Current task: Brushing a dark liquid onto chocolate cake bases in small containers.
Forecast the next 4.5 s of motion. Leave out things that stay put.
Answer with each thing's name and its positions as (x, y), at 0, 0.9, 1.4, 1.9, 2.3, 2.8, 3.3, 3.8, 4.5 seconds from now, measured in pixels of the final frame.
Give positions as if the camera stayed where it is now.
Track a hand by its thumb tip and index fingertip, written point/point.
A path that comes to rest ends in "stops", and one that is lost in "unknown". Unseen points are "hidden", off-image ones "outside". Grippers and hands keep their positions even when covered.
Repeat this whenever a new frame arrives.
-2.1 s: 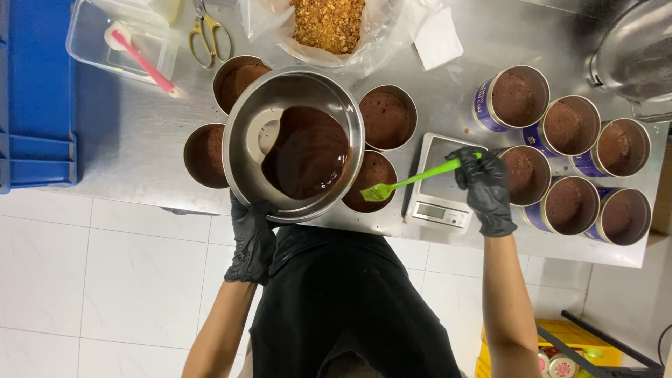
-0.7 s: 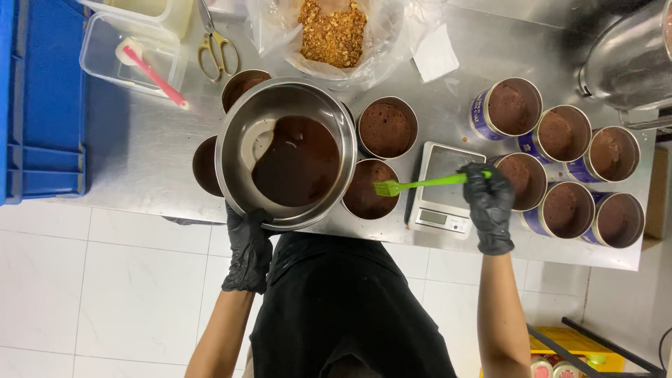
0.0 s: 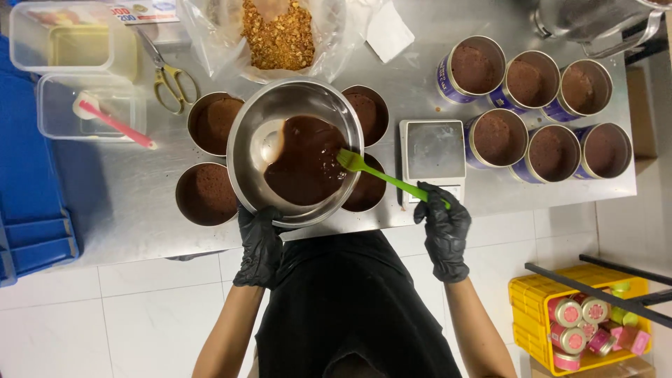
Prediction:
stainless steel mixing bowl: (295, 152) (270, 145) (268, 147) (277, 148) (290, 150) (277, 145) (273, 147) stops
green silicone pastry brush: (391, 180) (376, 207) (367, 187) (390, 201) (349, 198) (380, 196) (373, 211) (366, 212) (388, 203)
left hand: (274, 213)/(258, 188) (248, 209)/(234, 189) (248, 211)/(234, 193) (255, 211)/(240, 191) (265, 209)/(253, 188) (256, 206)/(241, 184) (251, 209)/(240, 192) stops
right hand: (430, 198)/(421, 187) (375, 227)/(380, 212) (371, 209)/(373, 201) (392, 218)/(397, 210) (353, 219)/(358, 207) (375, 221)/(382, 203) (368, 225)/(372, 212) (357, 218)/(364, 218) (389, 229)/(393, 215)

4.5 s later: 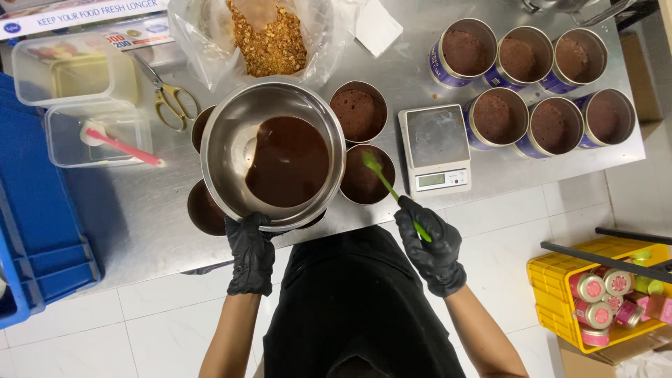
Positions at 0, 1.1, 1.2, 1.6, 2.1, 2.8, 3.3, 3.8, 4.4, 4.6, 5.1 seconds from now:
stainless steel mixing bowl: (273, 153) (273, 153) (269, 153) (261, 156) (249, 162) (193, 220) (154, 257) (126, 262) (113, 275) (114, 273) (130, 261)
green silicone pastry brush: (395, 194) (383, 209) (381, 201) (375, 182) (375, 189) (377, 155) (207, 212) (248, 180) (252, 185) (248, 197) (190, 214)
left hand: (259, 218)/(244, 202) (259, 219)/(243, 203) (259, 219)/(241, 202) (253, 222)/(233, 205) (251, 230)/(230, 210) (231, 279)/(205, 275) (202, 311)/(176, 309) (171, 313)/(143, 311) (161, 323)/(138, 323) (163, 322)/(140, 322) (169, 315)/(140, 311)
right hand: (399, 220)/(400, 205) (389, 226)/(387, 209) (391, 226)/(388, 209) (385, 207)/(382, 191) (387, 210)/(383, 195) (402, 162)/(395, 151) (222, 207)/(209, 202) (272, 159)/(263, 161) (270, 179)/(261, 174) (261, 188)/(256, 184) (215, 192)/(207, 190)

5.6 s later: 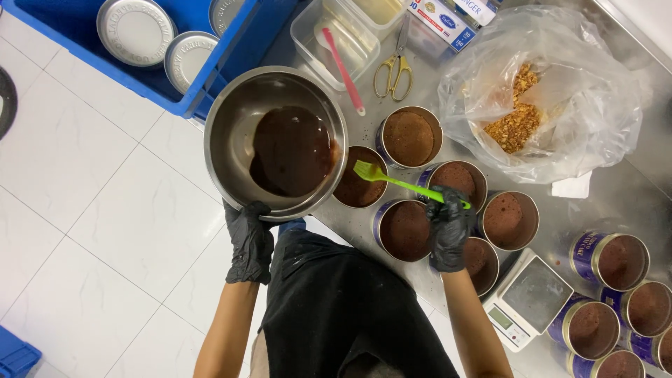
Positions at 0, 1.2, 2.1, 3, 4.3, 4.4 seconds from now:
stainless steel mixing bowl: (276, 144) (264, 148) (282, 147) (267, 152) (270, 154) (264, 154)
green silicone pastry brush: (410, 186) (380, 181) (396, 180) (398, 191) (403, 171) (403, 178)
left hand: (261, 208)/(242, 183) (252, 215)/(233, 191) (264, 210)/(246, 183) (254, 217)/(236, 192) stops
right hand: (448, 194)/(437, 189) (401, 196)/(397, 188) (435, 186)/(424, 181) (419, 193)/(413, 187) (443, 175)/(432, 174) (442, 181)/(432, 178)

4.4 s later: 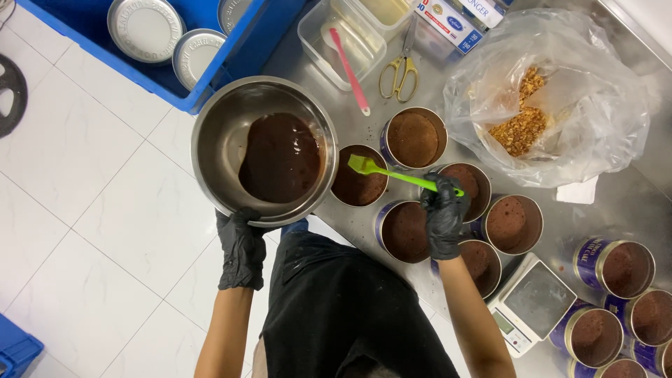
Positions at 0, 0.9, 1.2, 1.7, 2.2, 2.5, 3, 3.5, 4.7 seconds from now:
stainless steel mixing bowl: (265, 151) (259, 133) (266, 111) (283, 94) (308, 93) (321, 79) (331, 71) (332, 71) (332, 84)
green silicone pastry brush: (404, 177) (374, 182) (372, 180) (357, 204) (322, 159) (328, 194) (331, 196) (334, 192) (315, 140)
left hand: (252, 215)/(234, 191) (240, 197)/(228, 178) (235, 170)/(229, 149) (236, 138)/(235, 112) (245, 116)/(249, 102) (254, 95)/(266, 71) (264, 84)/(275, 67) (267, 81)/(277, 64) (266, 89)/(276, 75)
right hand: (443, 181)/(433, 178) (384, 198)/(385, 188) (380, 200)/(385, 194) (359, 217)/(365, 215) (317, 178)/(328, 170) (314, 222)/(325, 217) (316, 201)/(324, 199) (322, 198)/(330, 194) (298, 159)/(312, 154)

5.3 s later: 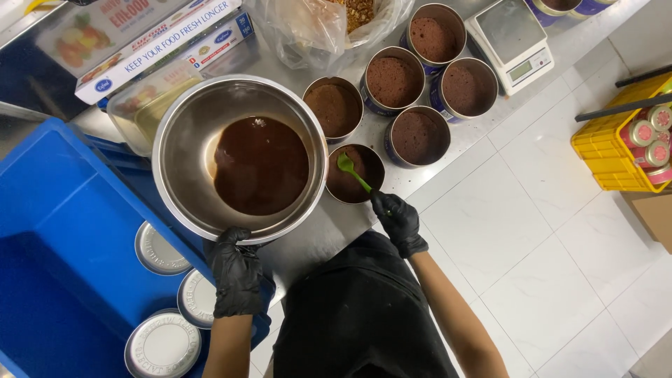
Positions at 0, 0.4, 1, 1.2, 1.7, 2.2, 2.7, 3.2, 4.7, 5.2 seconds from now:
green silicone pastry brush: (363, 184) (370, 177) (375, 177) (372, 179) (336, 186) (405, 167) (366, 176) (367, 163) (376, 180) (407, 175)
left hand: (240, 233)/(225, 219) (240, 234)/(230, 224) (244, 234)/(233, 224) (246, 234)/(229, 222) (251, 234)/(231, 220) (244, 234)/(228, 221) (241, 236)/(233, 226) (241, 236)/(235, 228) (242, 237)/(240, 232) (242, 236)/(226, 223)
right hand: (377, 205)/(374, 194) (379, 198)/(379, 188) (383, 191)/(390, 201) (380, 196)/(382, 192) (368, 195)/(363, 187) (447, 177)/(433, 172) (383, 185)/(382, 178) (379, 176)/(382, 168) (399, 188)/(398, 181) (461, 189)/(445, 183)

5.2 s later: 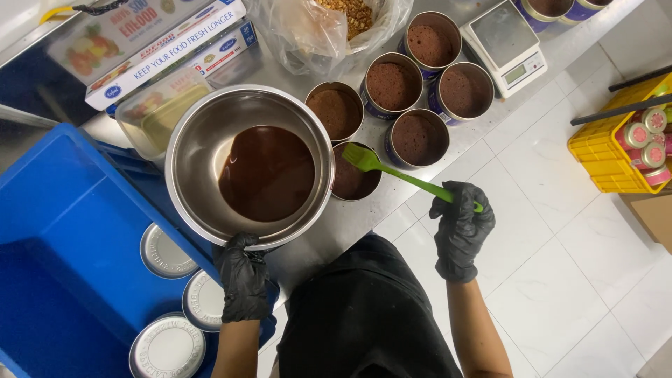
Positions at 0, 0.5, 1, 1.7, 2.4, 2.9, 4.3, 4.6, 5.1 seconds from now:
stainless steel mixing bowl: (250, 167) (260, 172) (251, 167) (292, 154) (356, 82) (357, 108) (377, 118) stops
green silicone pastry brush: (412, 180) (369, 182) (385, 179) (401, 130) (502, 27) (453, 57) (436, 92) (476, 55) (460, 68)
left hand: (249, 239)/(235, 226) (259, 242)/(239, 225) (251, 234)/(235, 222) (300, 219)/(283, 204) (371, 145)/(356, 139) (376, 163)/(362, 161) (387, 171)/(371, 165) stops
right hand: (465, 193)/(449, 187) (417, 189)/(402, 183) (404, 185)/(401, 175) (444, 125)/(432, 122) (553, 11)/(532, 19) (478, 57)/(471, 52) (455, 86)/(445, 83) (522, 39)/(507, 41) (485, 57)/(476, 56)

